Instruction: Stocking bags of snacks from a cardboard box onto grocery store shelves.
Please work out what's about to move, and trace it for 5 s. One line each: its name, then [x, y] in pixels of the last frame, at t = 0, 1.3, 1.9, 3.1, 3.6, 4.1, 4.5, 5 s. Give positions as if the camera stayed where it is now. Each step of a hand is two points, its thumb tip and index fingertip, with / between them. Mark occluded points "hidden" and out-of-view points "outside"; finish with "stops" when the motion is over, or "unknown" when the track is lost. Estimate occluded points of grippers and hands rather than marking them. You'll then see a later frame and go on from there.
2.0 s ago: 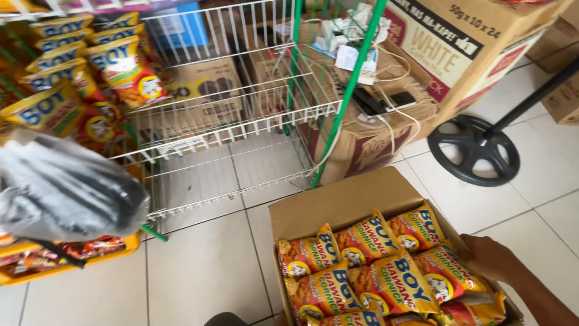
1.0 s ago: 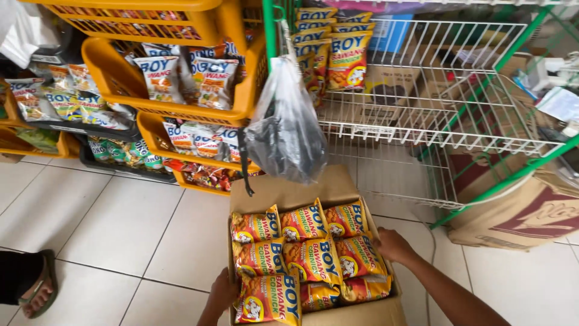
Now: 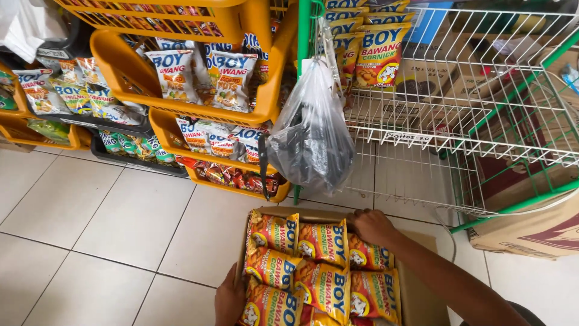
open cardboard box of snack bags: [321, 276] [307, 244] [317, 234] stops
yellow Boy Bawang snack bag: [271, 308] [271, 308] [271, 308] [276, 256] [321, 237] [399, 203] [424, 98] [386, 65]
left hand: [245, 274]/[238, 261] [299, 283]/[299, 300] [302, 271]/[292, 273] [254, 235]/[246, 235] [302, 249]/[294, 245] [407, 229]/[386, 219] [431, 125]/[411, 116] [381, 87]/[372, 81]
right hand: [357, 226]/[354, 218] [376, 195]/[379, 179] [383, 204]/[387, 189] [281, 269]/[279, 271] [346, 237]/[337, 234] [426, 211]/[411, 189] [442, 112]/[433, 90] [396, 73]/[400, 59]

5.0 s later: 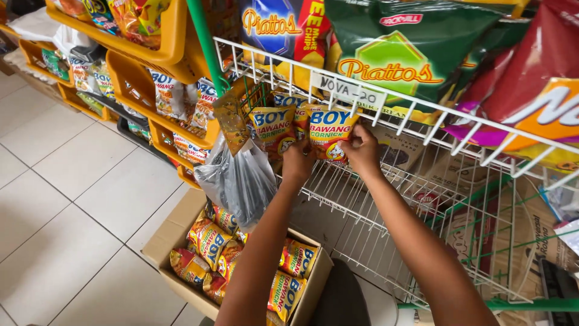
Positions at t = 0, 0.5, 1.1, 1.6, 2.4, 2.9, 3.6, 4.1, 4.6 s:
yellow Boy Bawang snack bag: [230, 259] [230, 259] [230, 259] [230, 259] [234, 272] [247, 272] [276, 274] [300, 241] [321, 143]
left hand: [316, 151]/[312, 143] [315, 142]/[310, 136] [313, 145]/[309, 141] [309, 162]/[301, 148] [221, 275]/[228, 264] [242, 257]/[251, 247] [273, 286]/[261, 262] [294, 254]/[284, 232] [312, 155]/[301, 138]
right hand: [338, 142]/[344, 130] [331, 139]/[342, 126] [329, 143]/[342, 131] [335, 158]/[347, 152] [247, 305]/[243, 304] [256, 287]/[255, 291] [295, 271]/[293, 260] [312, 259]/[313, 239] [327, 161]/[335, 147]

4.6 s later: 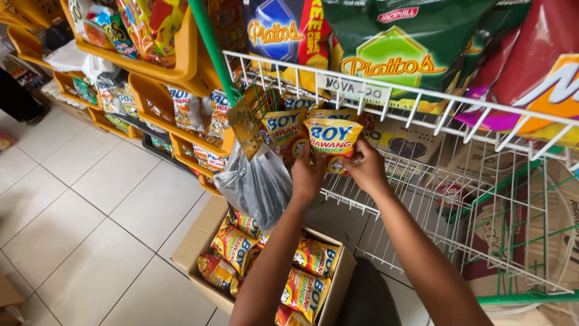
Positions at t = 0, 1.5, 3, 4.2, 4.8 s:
yellow Boy Bawang snack bag: [332, 143] [313, 148] stops
yellow Boy Bawang snack bag: [304, 292] [304, 292] [285, 306] [293, 169] [297, 142]
left hand: [324, 156]/[311, 139] [267, 258]/[270, 247] [268, 300]/[264, 296] [317, 189]/[269, 170] [318, 167]/[277, 150]
right hand: [339, 160]/[346, 146] [318, 252]/[316, 236] [304, 305]/[288, 316] [310, 145]/[301, 135] [295, 111]/[296, 115]

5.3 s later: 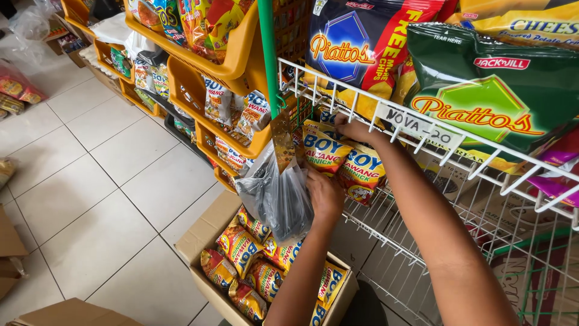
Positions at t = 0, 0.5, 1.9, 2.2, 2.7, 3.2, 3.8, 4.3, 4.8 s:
yellow Boy Bawang snack bag: [324, 150] [318, 150] [308, 162] stops
yellow Boy Bawang snack bag: [239, 247] [239, 247] [239, 247] [239, 247] [244, 250] [260, 253] [297, 300] [329, 275] [357, 194]
left hand: [337, 179]/[304, 162] [332, 179]/[304, 159] [276, 309]/[278, 295] [233, 275]/[234, 262] [232, 241]/[242, 228] [252, 252]/[255, 236] [290, 292]/[291, 284] [310, 277]/[307, 255] [340, 194]/[333, 170]
right hand: [339, 129]/[338, 129] [322, 157]/[326, 143] [287, 285]/[283, 278] [253, 275]/[251, 268] [253, 267]/[253, 268] [274, 265]/[274, 268] [306, 301]/[308, 294] [334, 290]/[341, 266] [358, 203]/[372, 190]

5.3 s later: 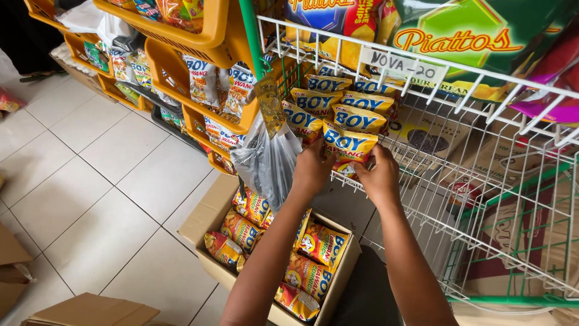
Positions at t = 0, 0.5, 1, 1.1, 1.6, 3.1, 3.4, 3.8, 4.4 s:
yellow Boy Bawang snack bag: [298, 302] [298, 302] [298, 302] [298, 302] [298, 302] [307, 296] [304, 280] [340, 271] [443, 146]
left hand: [336, 154]/[325, 141] [333, 155]/[326, 146] [309, 235]/[307, 217] [290, 255]/[290, 244] [277, 273]/[277, 268] [300, 312]/[303, 279] [308, 288]/[301, 273] [324, 280]/[324, 262] [420, 148]/[422, 143]
right hand: [351, 164]/[364, 148] [348, 166]/[360, 153] [352, 217]/[361, 196] [340, 246]/[341, 229] [301, 317]/[304, 289] [313, 289]/[306, 287] [314, 276]/[320, 247] [353, 279]/[347, 259] [448, 154]/[456, 137]

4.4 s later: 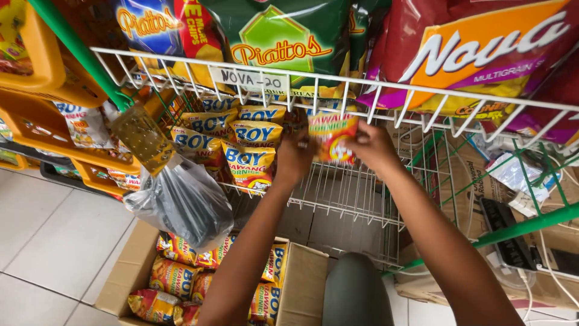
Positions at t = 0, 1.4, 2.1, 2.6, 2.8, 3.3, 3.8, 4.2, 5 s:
yellow Boy Bawang snack bag: [333, 137] hidden [302, 101] stops
yellow Boy Bawang snack bag: [215, 254] [215, 254] [215, 254] [215, 254] [215, 254] [218, 249] [255, 264] [268, 278] [263, 281]
left hand: [316, 142]/[317, 137] [321, 107]/[319, 100] [327, 129]/[324, 111] [206, 296]/[207, 285] [188, 298]/[190, 287] [205, 264]/[208, 251] [232, 259]/[234, 243] [250, 280]/[247, 269] [243, 295]/[238, 282]
right hand: [342, 142]/[346, 125] [330, 93]/[335, 79] [342, 128]/[339, 118] [277, 282]/[269, 274] [248, 303]/[242, 295] [228, 262]/[230, 264] [275, 264]/[275, 271] [277, 275]/[283, 259] [269, 291]/[283, 260]

